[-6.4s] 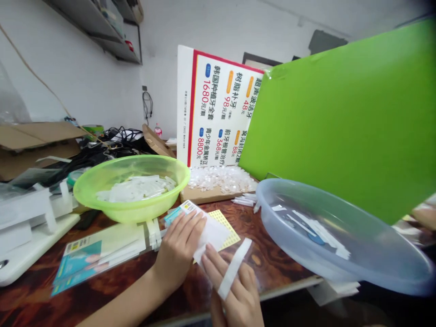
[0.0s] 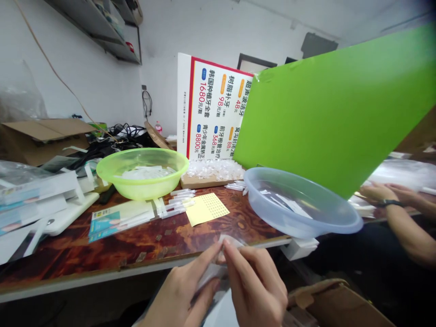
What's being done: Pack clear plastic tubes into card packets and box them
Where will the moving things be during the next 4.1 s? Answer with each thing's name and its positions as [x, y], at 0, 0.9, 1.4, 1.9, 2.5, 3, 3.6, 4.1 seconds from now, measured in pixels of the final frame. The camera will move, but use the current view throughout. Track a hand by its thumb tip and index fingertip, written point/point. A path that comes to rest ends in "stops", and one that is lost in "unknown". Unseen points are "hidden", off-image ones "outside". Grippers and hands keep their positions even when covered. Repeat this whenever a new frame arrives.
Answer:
white and teal card packet in clear sleeve: [217, 271] [216, 270] [184, 253] [177, 246] [187, 248] [191, 266] outside outside
white adhesive backing strip: [232, 241] [239, 224] [288, 194] [283, 183] [293, 189] hidden hidden hidden
left hand: [214, 281]/[224, 241] [215, 263]/[216, 231] [178, 218]/[179, 220] [174, 221]/[171, 223] [182, 217]/[181, 219] [189, 222]/[190, 223] [175, 280]/[180, 270] [169, 287]/[174, 270]
right hand: [234, 258]/[225, 242] [247, 217]/[243, 219] [282, 190]/[285, 193] [279, 173]/[290, 180] [283, 164]/[274, 165] [262, 145]/[249, 156] [193, 279]/[190, 271] [204, 280]/[197, 276]

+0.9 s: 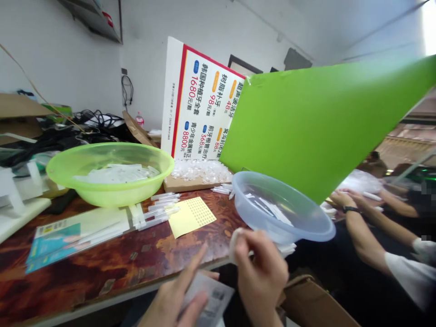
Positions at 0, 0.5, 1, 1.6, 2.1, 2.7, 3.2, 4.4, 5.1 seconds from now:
white and teal card packet in clear sleeve: [206, 302] [166, 280] [158, 274] [172, 279] [176, 307] outside outside outside outside
white adhesive backing strip: [234, 243] [274, 200] [269, 189] [279, 196] hidden hidden hidden hidden hidden
left hand: [205, 293]/[206, 250] [160, 236]/[160, 234] [154, 243]/[150, 241] [165, 238]/[163, 237] [175, 246]/[175, 243] outside/[162, 314] outside/[153, 318] outside outside
right hand: [243, 235]/[239, 237] [269, 196]/[271, 199] [267, 179]/[276, 186] [271, 171]/[263, 171] [259, 153]/[242, 163] outside/[175, 316] outside/[184, 322] outside outside

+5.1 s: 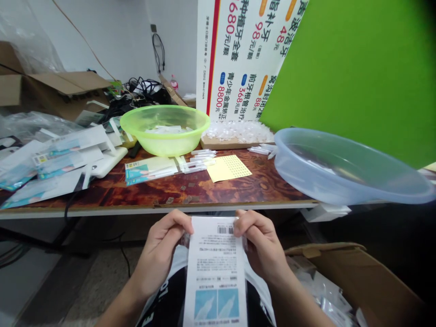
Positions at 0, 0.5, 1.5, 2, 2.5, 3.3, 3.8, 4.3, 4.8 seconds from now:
white and teal card packet in clear sleeve: [216, 274] [216, 273] [215, 276] [212, 242] [224, 263] [216, 255] [215, 254] [217, 237] [225, 258]
left hand: [186, 222]/[188, 236] [189, 221]/[188, 233] [197, 237]/[179, 240] [191, 234]/[168, 220] [225, 227]/[222, 232] [215, 212]/[204, 239] [220, 226]/[212, 234] [182, 205]/[194, 207] [219, 240]/[207, 251]
right hand: [237, 225]/[238, 239] [236, 225]/[237, 241] [242, 217]/[255, 200] [232, 224]/[229, 236] [234, 234]/[232, 247] [222, 233]/[225, 249] [223, 230]/[225, 245] [233, 215]/[235, 230] [242, 241]/[247, 240]

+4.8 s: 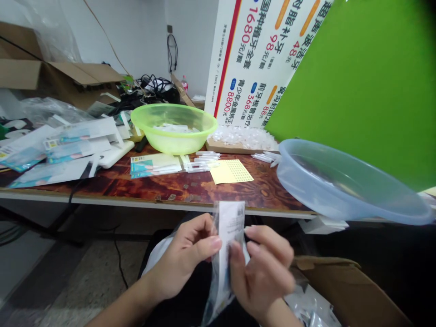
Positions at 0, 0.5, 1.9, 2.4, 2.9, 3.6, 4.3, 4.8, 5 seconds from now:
white and teal card packet in clear sleeve: [80, 134] [80, 134] [80, 134] [85, 127] [205, 224] [259, 234] [195, 195] [225, 221] [247, 250]
white adhesive backing strip: hidden hidden hidden hidden [210, 175] [255, 213] [341, 183] hidden hidden
left hand: [221, 238]/[207, 248] [218, 241]/[209, 253] [125, 167]/[127, 175] [107, 111]/[101, 107] [194, 195]/[193, 178] [247, 244]/[257, 215] [185, 176]/[175, 167] [215, 191]/[209, 186] [233, 210]/[232, 202]
right hand: [242, 242]/[248, 240] [234, 249]/[210, 235] unknown

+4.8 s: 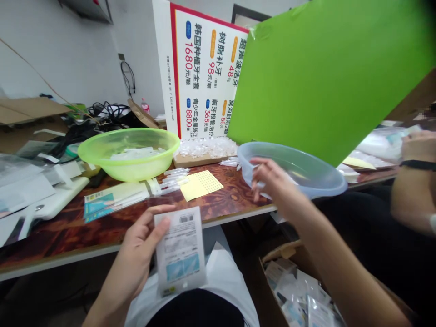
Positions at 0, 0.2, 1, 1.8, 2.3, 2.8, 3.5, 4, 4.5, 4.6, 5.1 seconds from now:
white and teal card packet in clear sleeve: [180, 250] [194, 279] [189, 295] [189, 303] [195, 302] [201, 304] [190, 285] [199, 274] [201, 288] stops
left hand: [173, 217]/[172, 210] [193, 232]/[196, 222] [180, 242]/[186, 237] [169, 256]/[177, 275] [169, 252]/[175, 270] [184, 266]/[176, 274] [160, 258]/[145, 271] [174, 242]/[173, 219] [212, 242]/[200, 253] [210, 243]/[202, 253] [203, 242]/[198, 250]
right hand: [254, 168]/[247, 167] [210, 239]/[202, 228] [211, 241]/[204, 237] [217, 248]/[223, 266] [215, 247]/[224, 263] [220, 253]/[228, 271] [221, 231]/[218, 224] [209, 250]/[217, 270] [212, 253]/[221, 271] [210, 254]/[220, 272] [207, 253]/[219, 271]

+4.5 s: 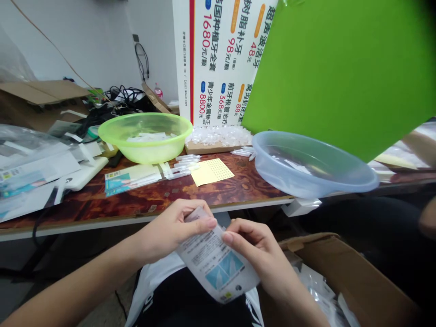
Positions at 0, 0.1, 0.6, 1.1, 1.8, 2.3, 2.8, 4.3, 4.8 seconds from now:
white and teal card packet in clear sleeve: [215, 256] [213, 256] [212, 256] [216, 250] [226, 225] [217, 242] [230, 246] [298, 232] hidden
white and teal card packet in clear sleeve: [25, 203] [25, 203] [25, 203] [25, 203] [25, 203] [25, 203] [25, 203] [25, 203] [109, 214]
left hand: [223, 222]/[210, 231] [221, 223]/[212, 231] [214, 221]/[207, 229] [220, 216]/[208, 225] [213, 219]/[204, 224] [216, 230]/[215, 233] [221, 241]/[217, 245] unknown
right hand: [221, 232]/[229, 250] [220, 233]/[228, 251] [216, 232]/[227, 250] [220, 228]/[229, 245] [239, 209]/[240, 218] [230, 235]/[205, 217] [236, 212]/[243, 188] [296, 211]/[298, 196] unknown

